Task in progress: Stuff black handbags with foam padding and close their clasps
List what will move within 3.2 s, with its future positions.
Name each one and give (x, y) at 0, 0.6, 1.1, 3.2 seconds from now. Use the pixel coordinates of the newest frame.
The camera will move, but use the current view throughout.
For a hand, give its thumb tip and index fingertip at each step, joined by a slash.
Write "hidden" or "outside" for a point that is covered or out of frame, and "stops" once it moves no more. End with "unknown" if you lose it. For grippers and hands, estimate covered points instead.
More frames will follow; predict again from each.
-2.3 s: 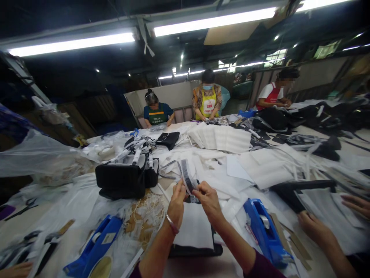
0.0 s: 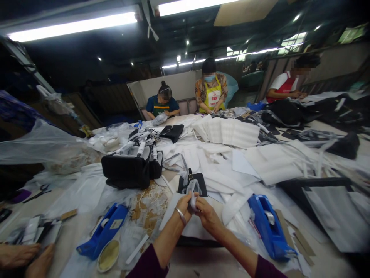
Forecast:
left hand: (194, 190)/(199, 195) (196, 182)/(200, 190) (198, 182)/(200, 187) (199, 192)/(198, 195)
right hand: (196, 213)/(194, 213) (198, 204)/(197, 202) (198, 201)/(197, 199) unknown

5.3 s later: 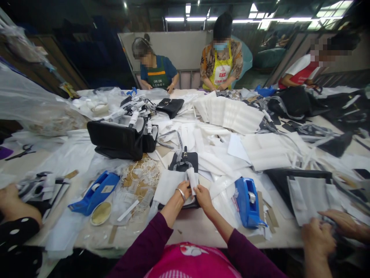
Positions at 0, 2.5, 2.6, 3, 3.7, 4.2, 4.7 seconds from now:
piece of clear tape: hidden (269, 169) (250, 167) (221, 174) (199, 186) (198, 184) (201, 183)
right hand: (195, 188)/(194, 193) (266, 174)/(266, 176) (249, 172)/(250, 174) (221, 180)/(223, 182) (199, 187)/(202, 187) (202, 186)/(204, 186) (206, 189)/(199, 182)

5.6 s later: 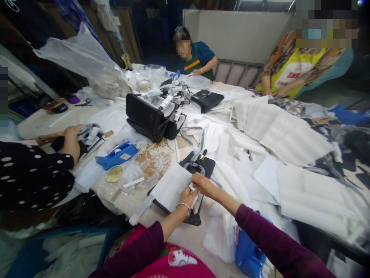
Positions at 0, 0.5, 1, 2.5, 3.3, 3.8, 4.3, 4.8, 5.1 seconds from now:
small white foam strip: (193, 187) (194, 189) (194, 190) (203, 187) (200, 187) stops
piece of clear tape: hidden hidden hidden (270, 267) (222, 233) (200, 187) (199, 189) hidden hidden
right hand: (195, 186)/(194, 187) (195, 187)/(191, 186) (193, 190)/(194, 192) (270, 268)/(275, 267) (224, 240)/(222, 244) (199, 191)/(201, 192) (200, 193)/(203, 194) (201, 197)/(203, 190) (201, 194)/(203, 186)

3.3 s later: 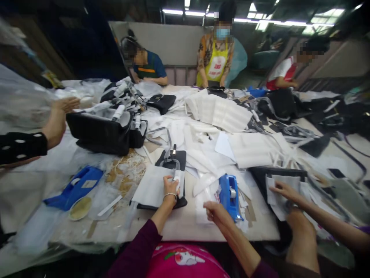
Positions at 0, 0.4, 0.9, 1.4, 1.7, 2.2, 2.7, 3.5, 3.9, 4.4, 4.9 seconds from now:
piece of clear tape: (203, 202) (176, 177) (177, 179) hidden hidden hidden hidden hidden hidden hidden hidden
left hand: (178, 179)/(172, 178) (178, 181)/(172, 176) (178, 181)/(175, 182) (177, 181)/(174, 182) (177, 182)/(174, 184) (173, 180)/(172, 183) (173, 179)/(172, 181) (143, 183)/(147, 174) (146, 140)/(145, 139) (152, 111)/(152, 112) (148, 123)/(153, 119)
right hand: (206, 206)/(206, 210) (177, 181)/(179, 180) (179, 182)/(181, 182) (181, 185)/(181, 179) (181, 183)/(180, 176) (173, 180)/(176, 181) (173, 179)/(174, 181) unknown

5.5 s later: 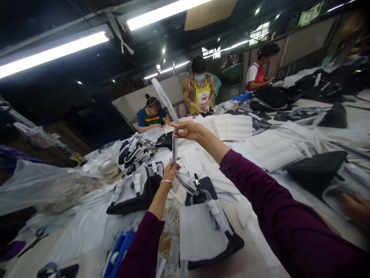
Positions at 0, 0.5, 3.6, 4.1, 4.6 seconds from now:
plastic-sleeved handbag strap: (174, 135) (178, 156) (144, 232) (136, 232) (129, 211)
left hand: (178, 162)/(179, 158) (171, 160)/(179, 166) unknown
right hand: (173, 126)/(174, 124) (180, 154)/(177, 155) (192, 186)/(188, 192) (193, 200)/(191, 197) (197, 194)/(193, 192)

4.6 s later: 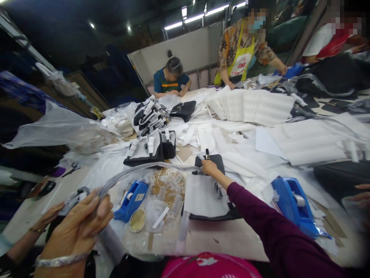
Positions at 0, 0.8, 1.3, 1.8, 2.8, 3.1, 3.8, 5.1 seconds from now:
plastic-sleeved handbag strap: (145, 166) (160, 131) (181, 139) (185, 155) (184, 159) (184, 162) (182, 157) (194, 165)
left hand: (101, 201)/(100, 206) (144, 147)/(146, 143) (174, 162)/(175, 156) (190, 167)/(191, 164) (183, 170)/(186, 167) unknown
right hand: (206, 167)/(202, 165) (192, 159)/(190, 159) (204, 156)/(201, 151) (188, 181)/(187, 184) (190, 175)/(186, 177) (190, 173)/(188, 175) (189, 174)/(190, 180) (195, 181)/(194, 184)

